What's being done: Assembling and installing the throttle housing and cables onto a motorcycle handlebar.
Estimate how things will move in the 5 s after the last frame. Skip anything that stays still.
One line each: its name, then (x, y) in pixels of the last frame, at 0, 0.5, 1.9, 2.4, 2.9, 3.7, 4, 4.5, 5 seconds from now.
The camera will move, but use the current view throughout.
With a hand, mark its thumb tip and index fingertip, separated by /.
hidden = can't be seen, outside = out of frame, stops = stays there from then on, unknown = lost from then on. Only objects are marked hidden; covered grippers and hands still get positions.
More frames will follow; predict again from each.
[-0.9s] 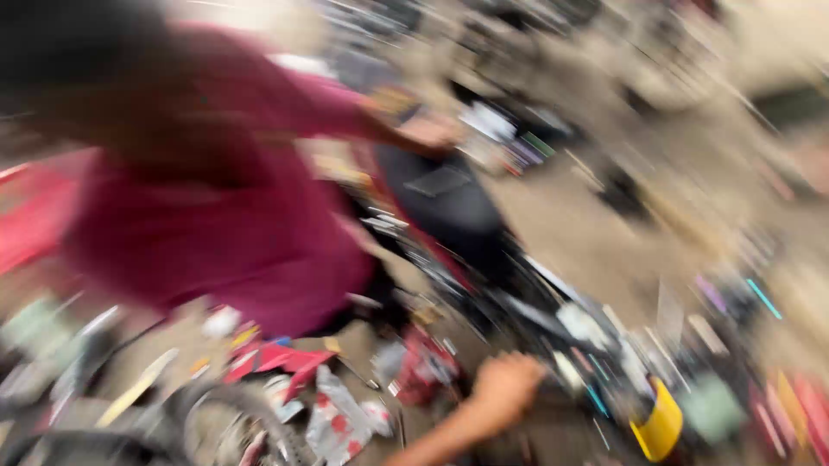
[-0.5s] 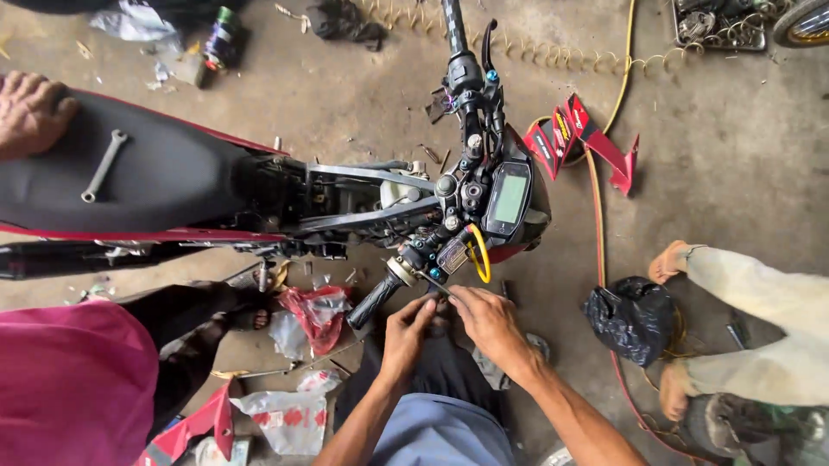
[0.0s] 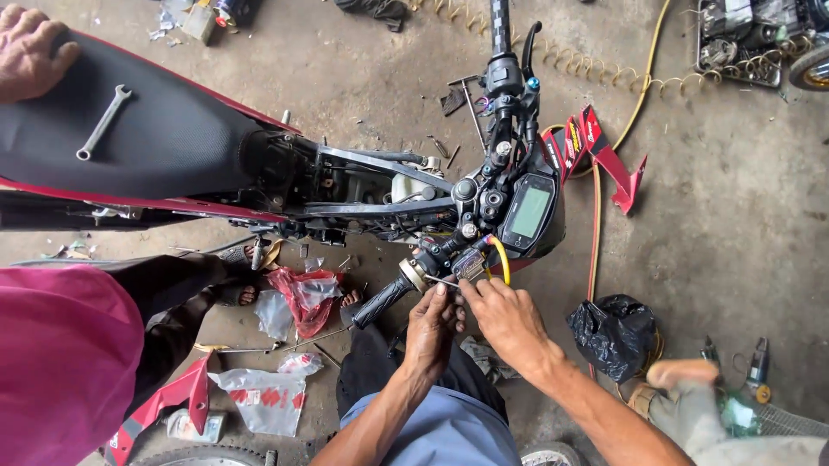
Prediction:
small metal hex key: (443, 282) (444, 297) (413, 283) (404, 284) (439, 277) (501, 266) stops
black motorcycle handlebar assembly: (492, 184) (492, 184) (492, 184) (492, 184) (492, 184) (489, 163) (486, 161) (494, 157) (501, 152)
left hand: (444, 287)/(454, 279) (439, 292)/(453, 301) (405, 300)/(400, 318) (396, 300)/(394, 312) (373, 276)/(373, 283) (503, 280)/(499, 289) (505, 276)/(500, 285) (511, 281)/(505, 290) (510, 282)/(504, 293)
right hand: (474, 306)/(464, 293) (468, 310)/(463, 290) (432, 271)/(412, 251) (426, 267)/(405, 251) (427, 352)/(432, 340) (530, 320)/(520, 314) (510, 330)/(527, 325) (525, 337)/(511, 347) (542, 336)/(548, 307)

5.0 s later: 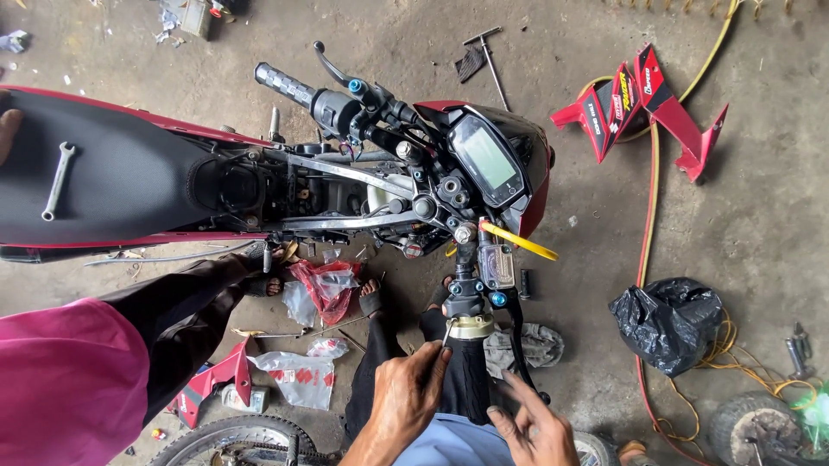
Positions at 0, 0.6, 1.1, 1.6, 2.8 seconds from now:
small metal hex key: (447, 334) (444, 341) (433, 339) (426, 337) (348, 332)
black motorcycle handlebar assembly: (446, 189) (432, 185) (423, 183) (419, 178) (438, 238)
left hand: (446, 354)/(442, 363) (434, 357)/(433, 334) (408, 350)/(420, 329) (393, 333)/(410, 321) (380, 348)/(363, 374)
right hand: (491, 409)/(507, 369) (442, 327)/(434, 317) (433, 331)/(432, 317) (430, 333)/(431, 322) (509, 364)/(511, 373)

